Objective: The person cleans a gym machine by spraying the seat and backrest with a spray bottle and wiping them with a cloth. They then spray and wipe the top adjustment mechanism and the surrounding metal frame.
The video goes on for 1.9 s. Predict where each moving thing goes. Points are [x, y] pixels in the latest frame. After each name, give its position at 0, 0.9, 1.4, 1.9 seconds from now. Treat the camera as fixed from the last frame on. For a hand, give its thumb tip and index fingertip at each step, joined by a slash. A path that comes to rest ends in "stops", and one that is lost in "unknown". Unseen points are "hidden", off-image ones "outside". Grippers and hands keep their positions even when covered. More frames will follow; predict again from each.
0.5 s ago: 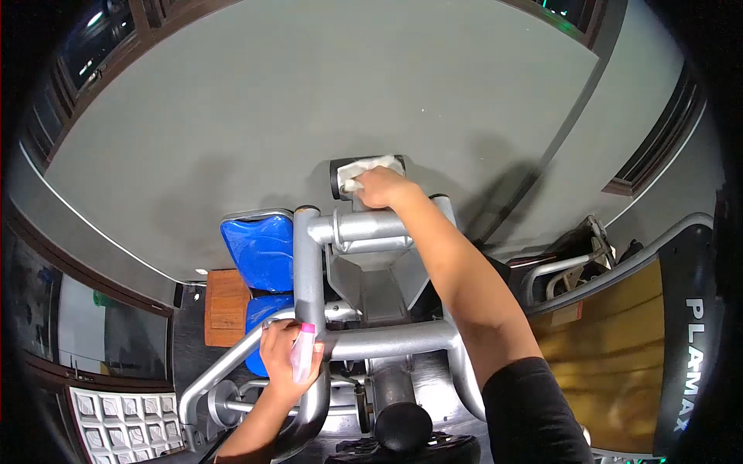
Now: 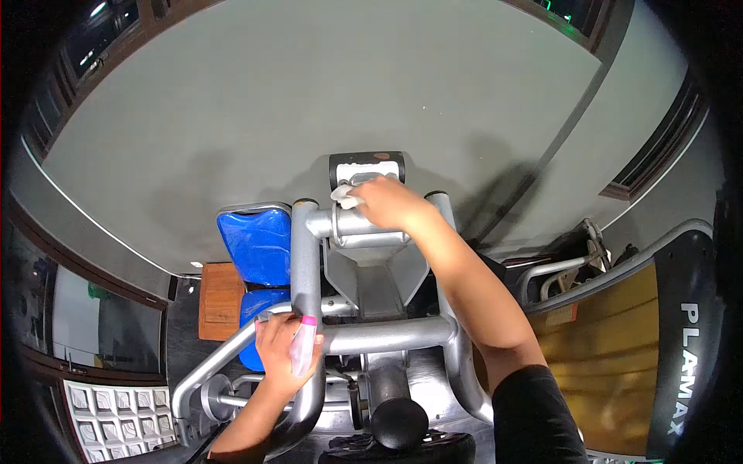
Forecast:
white cleaning cloth: [346, 196] [326, 189] [375, 163] [429, 178]
right hand: [365, 206]/[350, 196] [335, 196]/[327, 190] [379, 174]/[376, 168] [444, 181]/[432, 171]

